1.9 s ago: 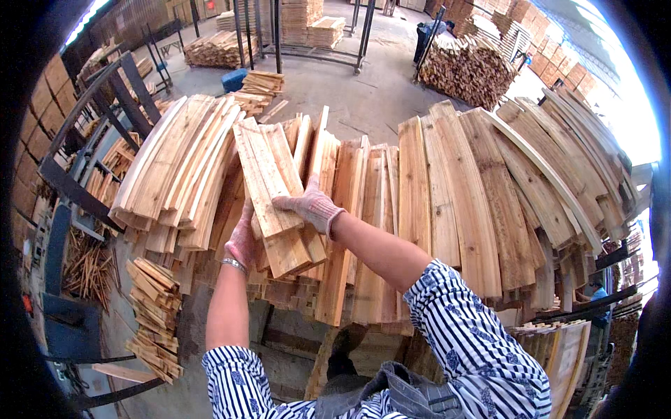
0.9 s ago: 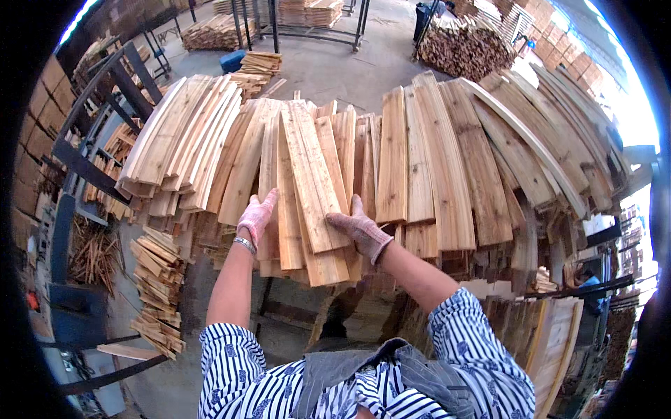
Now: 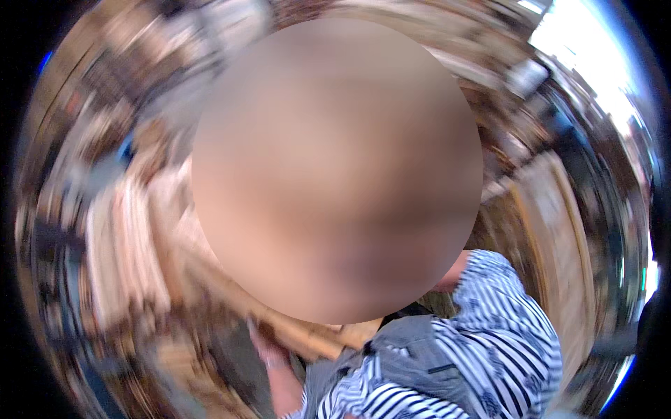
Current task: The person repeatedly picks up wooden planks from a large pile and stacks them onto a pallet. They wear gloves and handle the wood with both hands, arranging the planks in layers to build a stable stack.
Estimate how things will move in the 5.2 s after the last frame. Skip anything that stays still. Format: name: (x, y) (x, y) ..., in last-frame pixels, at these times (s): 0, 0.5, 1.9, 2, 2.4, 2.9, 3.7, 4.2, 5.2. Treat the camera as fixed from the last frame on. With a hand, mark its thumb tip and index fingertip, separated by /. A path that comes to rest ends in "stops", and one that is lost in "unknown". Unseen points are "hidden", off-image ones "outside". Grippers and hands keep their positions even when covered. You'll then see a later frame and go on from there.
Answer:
bundle of wide wooden planks: (278, 312) (242, 278) (504, 201) (499, 197) (469, 167) (449, 145) (456, 150) (445, 144) (452, 133)
left hand: (251, 312)/(266, 303) (243, 304)/(254, 293) (469, 128)/(470, 131) (462, 124)/(462, 127) (456, 137)/(455, 142) (431, 111)/(431, 111) (455, 136)/(449, 118) (427, 113)/(422, 93) (432, 100)/(425, 93)
right hand: (315, 291)/(315, 267) (316, 324)/(307, 254) (529, 263)/(556, 261) (527, 252)/(557, 248) (496, 170)/(515, 184) (458, 134)/(483, 139) (479, 158)/(493, 164) (469, 152)/(488, 159) (543, 247)/(560, 254)

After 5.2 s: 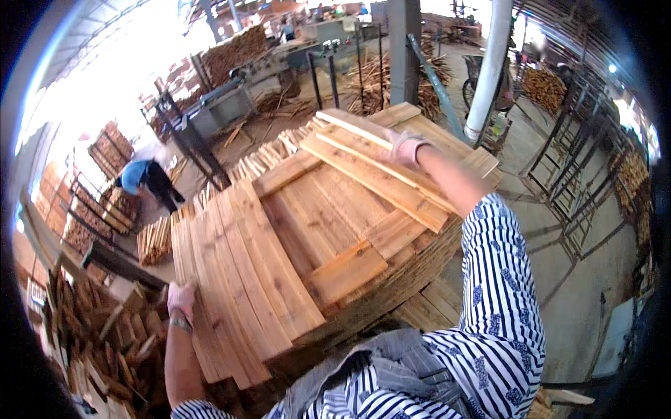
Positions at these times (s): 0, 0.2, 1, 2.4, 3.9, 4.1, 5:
bundle of wide wooden planks: (239, 270) (235, 281) (255, 272) (293, 240) (269, 299) (273, 362) (273, 362)
left hand: (194, 279)/(185, 282) (191, 277)/(177, 282) (195, 272)/(176, 275) (194, 272)/(175, 275) (231, 256)/(206, 256) (283, 286)/(249, 283) unknown
right hand: (383, 156)/(390, 130) (363, 159)/(369, 132) (373, 177)/(378, 144) (378, 166)/(381, 132) (363, 164)/(351, 152) (325, 223)/(306, 215) outside

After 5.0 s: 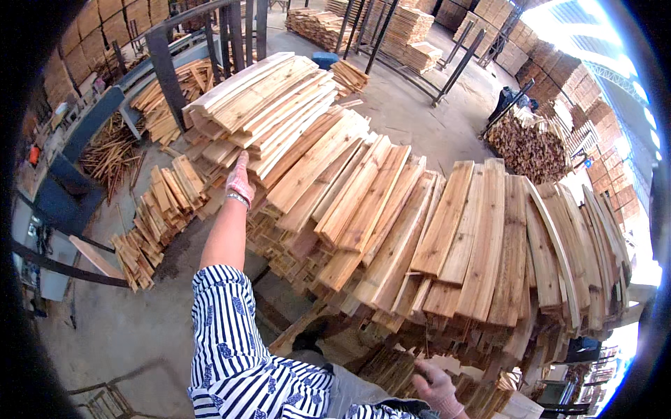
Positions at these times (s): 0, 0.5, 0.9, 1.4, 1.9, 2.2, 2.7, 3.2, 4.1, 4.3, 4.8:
bundle of pale wooden planks: (294, 128) (294, 128) (288, 126) (297, 113) (332, 203) (342, 247) (404, 232) (528, 335) outside outside outside
left hand: (261, 169)/(242, 158) (240, 144)/(247, 152) (255, 136)/(221, 137) (262, 148)/(235, 137) (312, 218)/(301, 215) (322, 242)/(322, 241) (383, 277)/(388, 269) (514, 359)/(514, 339) outside (531, 413)/outside (529, 409)/(510, 417)
right hand: (413, 381)/(417, 364) (344, 193)/(343, 191) (293, 138)/(301, 153) (270, 134)/(289, 146) (348, 247)/(370, 230) (355, 303)/(383, 278) (400, 371)/(445, 326) (502, 397)/(527, 382) outside outside outside

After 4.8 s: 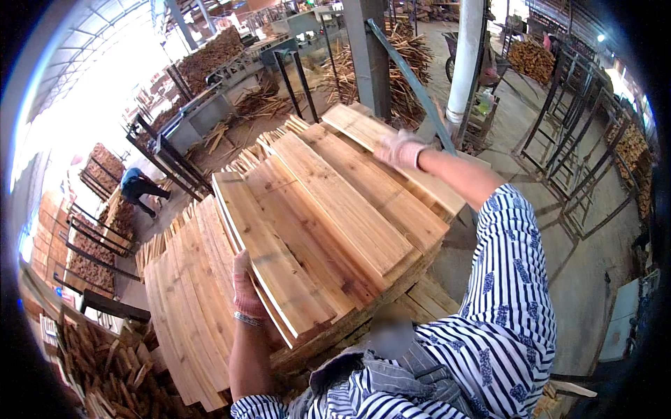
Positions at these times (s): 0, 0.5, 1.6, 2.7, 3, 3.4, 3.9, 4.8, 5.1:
bundle of pale wooden planks: (315, 220) (307, 229) (287, 246) hidden hidden hidden hidden hidden hidden
pale wooden plank with dark stripe: hidden hidden hidden outside outside (260, 415) (242, 374) (239, 368) (243, 385)
tan wooden plank with dark stripe: hidden hidden hidden (384, 236) (382, 242) (408, 252) (429, 227) (348, 185) (310, 182)
left hand: (234, 258)/(258, 249) (233, 253)/(257, 244) (297, 258)/(297, 243) outside/(205, 407) outside/(229, 413) (259, 415)/(256, 405) (213, 371)/(233, 356) (213, 367)/(239, 358) (220, 380)/(249, 376)
right hand: (365, 161)/(370, 143) (321, 200)/(321, 166) (327, 220)/(319, 182) (398, 208)/(416, 217) (403, 211)/(406, 215) (422, 224)/(416, 211) (434, 204)/(431, 185) (336, 201)/(347, 149) (304, 204)/(283, 159)

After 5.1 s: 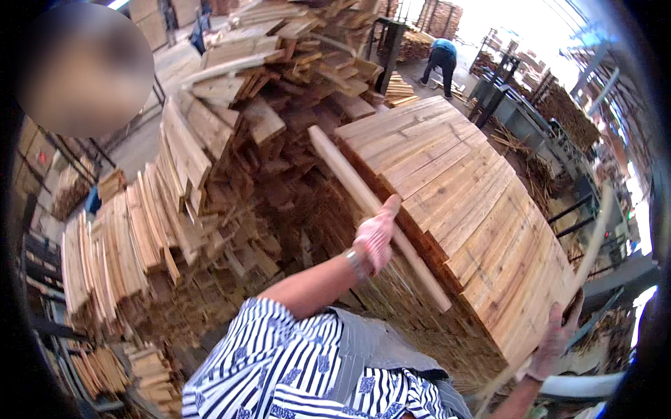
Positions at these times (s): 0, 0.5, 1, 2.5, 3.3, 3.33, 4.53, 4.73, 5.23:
pale wooden plank with dark stripe: (377, 215) (506, 146) (466, 146) (474, 140) hidden hidden hidden hidden hidden
tan wooden plank with dark stripe: (566, 309) (532, 301) (533, 295) (545, 233) hidden hidden hidden hidden hidden
small bundle of wooden planks: hidden hidden hidden hidden (66, 262) (66, 262) (104, 254) (118, 267) (122, 264)
left hand: (395, 196)/(379, 219) (445, 165)/(467, 104) (461, 158)/(475, 139) (478, 164)/(472, 142) (147, 273)/(149, 267) (132, 279)/(134, 272) (153, 290)/(160, 281) (182, 315)/(197, 301) (144, 268)/(160, 263)
right hand: (558, 307)/(577, 288) (508, 330)/(527, 310) (504, 340)/(524, 320) (556, 272)/(555, 247) (376, 221)/(365, 194) (350, 228)/(340, 202) (171, 252)/(177, 242) (157, 266)/(168, 279) (156, 267)/(171, 275)

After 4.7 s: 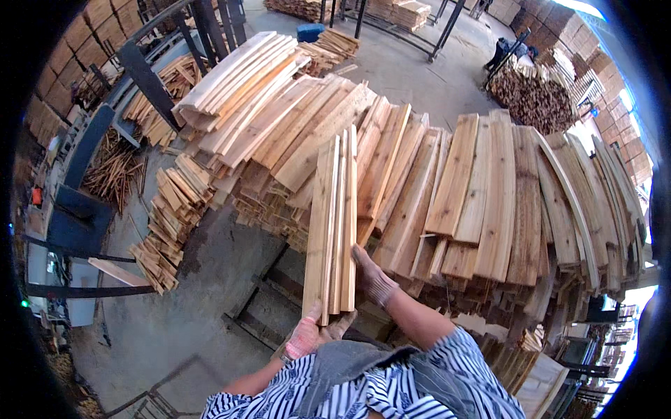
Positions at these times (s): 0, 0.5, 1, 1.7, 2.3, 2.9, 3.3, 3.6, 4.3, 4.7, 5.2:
small bundle of wooden planks: (331, 225) (345, 237) (454, 267) outside outside outside outside outside hidden hidden hidden
narrow wooden plank: hidden hidden hidden hidden hidden hidden hidden hidden (549, 342) (478, 232) (407, 134)
left hand: (313, 297)/(335, 299) (334, 226)/(347, 232) (446, 312)/(445, 288) outside outside (493, 409)/(503, 413) (498, 398)/(512, 406) (501, 393)/(512, 400) (554, 381)/(555, 341) (300, 178)/(299, 167) (215, 87)/(203, 98)
right hand: (349, 245)/(333, 248) (353, 255)/(345, 257) (412, 357)/(442, 310) outside outside outside outside outside (460, 413)/(486, 375) (470, 333)/(473, 291) (429, 222)/(427, 198)

